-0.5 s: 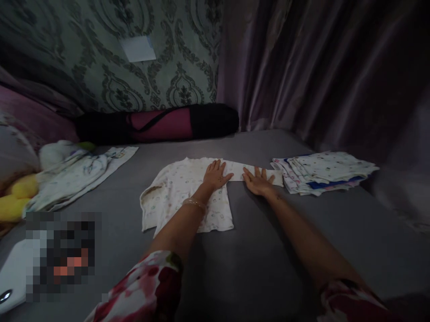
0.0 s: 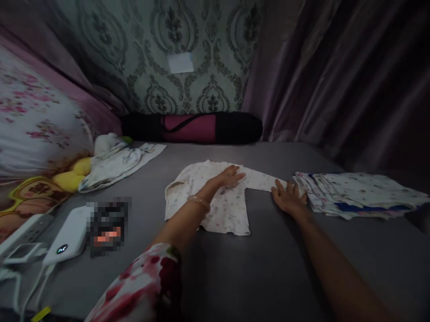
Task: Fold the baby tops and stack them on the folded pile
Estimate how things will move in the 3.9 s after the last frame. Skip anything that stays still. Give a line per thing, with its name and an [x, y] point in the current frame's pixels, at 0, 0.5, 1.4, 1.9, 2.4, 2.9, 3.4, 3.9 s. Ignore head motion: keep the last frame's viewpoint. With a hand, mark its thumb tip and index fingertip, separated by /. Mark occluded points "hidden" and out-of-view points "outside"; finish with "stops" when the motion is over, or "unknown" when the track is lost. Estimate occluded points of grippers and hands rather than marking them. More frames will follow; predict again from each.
right hand: [274, 187]/[277, 181] [254, 176]/[254, 173] [191, 172]/[195, 164] [189, 172]/[193, 164] [188, 174]/[190, 165] [188, 174]/[191, 165] [190, 177]/[192, 167] [188, 174]/[191, 165]

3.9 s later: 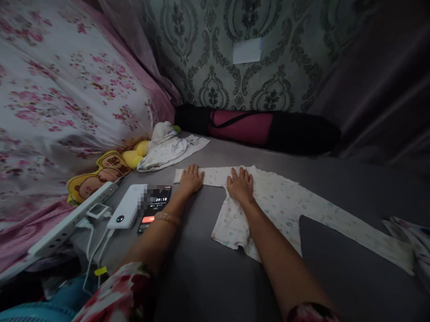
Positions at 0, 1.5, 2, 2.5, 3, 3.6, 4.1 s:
left hand: [203, 172]/[198, 167] [221, 230]/[212, 231] [212, 225]/[215, 222] [240, 230]/[236, 233] [301, 248]/[300, 233] [326, 288]/[308, 247] outside
right hand: [230, 177]/[233, 168] [293, 263]/[301, 275] [308, 268]/[302, 261] [309, 238]/[305, 237] [319, 220]/[312, 219] [320, 211]/[313, 210] [266, 207]/[269, 194]

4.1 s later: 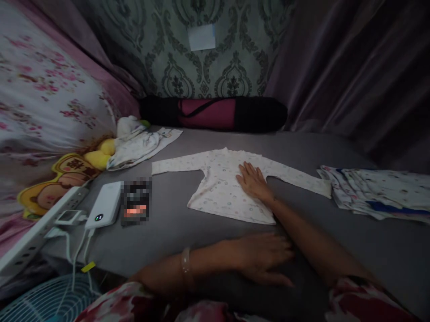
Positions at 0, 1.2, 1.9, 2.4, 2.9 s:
left hand: [295, 288]/[297, 257] [205, 172]/[202, 173] [200, 167]/[200, 167] [201, 169]/[200, 168] [229, 200]/[228, 186]
right hand: [238, 177]/[240, 167] [215, 174]/[212, 169] [200, 185]/[208, 171] [182, 239]/[181, 216] [245, 199]/[244, 185]

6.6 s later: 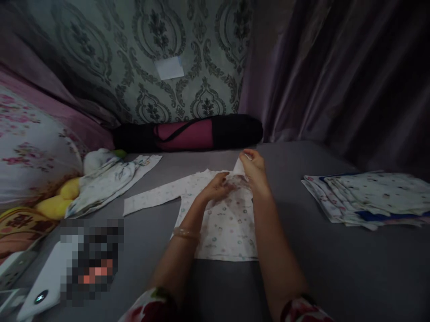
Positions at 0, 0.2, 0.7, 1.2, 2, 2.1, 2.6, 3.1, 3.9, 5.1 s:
left hand: [235, 186]/[231, 176] [206, 170]/[209, 175] [206, 178]/[205, 172] [199, 177]/[200, 177] [195, 179]/[195, 180] [194, 177]/[195, 179] [196, 179]/[195, 181] [176, 180]/[174, 182] [137, 196]/[131, 194] [165, 149]/[167, 154]
right hand: [240, 153]/[242, 150] [222, 160]/[227, 155] [246, 163]/[243, 164] [231, 174]/[237, 167] [226, 178]/[236, 171] [226, 178]/[236, 171] [227, 178]/[238, 171] [228, 178]/[238, 171] [190, 195]/[195, 184] [198, 182]/[193, 177]

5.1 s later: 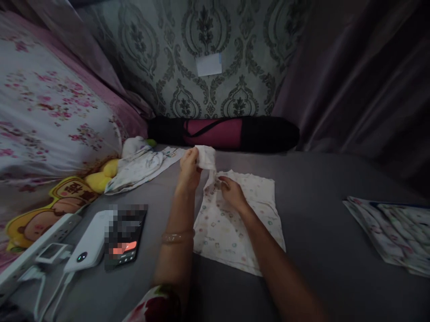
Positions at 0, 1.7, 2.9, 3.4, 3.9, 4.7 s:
right hand: [222, 182]/[217, 177] [272, 193]/[269, 190] [234, 190]/[244, 181] [250, 189]/[262, 181] [242, 182]/[250, 174] [222, 179]/[227, 170]

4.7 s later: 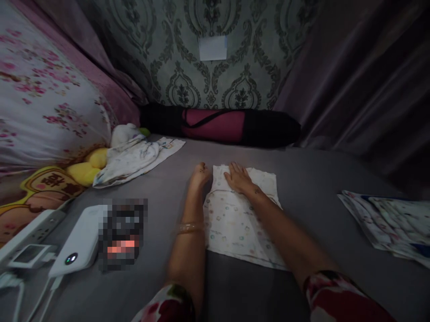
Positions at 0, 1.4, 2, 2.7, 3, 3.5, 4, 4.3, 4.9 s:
white patterned long-sleeved baby top: [243, 213] [243, 213] [243, 213] [243, 213] [243, 213] [246, 214] [245, 212] [246, 213] [252, 245]
right hand: [225, 173]/[229, 164] [257, 180]/[260, 172] [259, 222]/[254, 203] [291, 297]/[271, 269] [304, 293]/[288, 262] [305, 279]/[289, 263] [309, 268]/[289, 259] [304, 267]/[288, 254] [336, 321]/[312, 312]

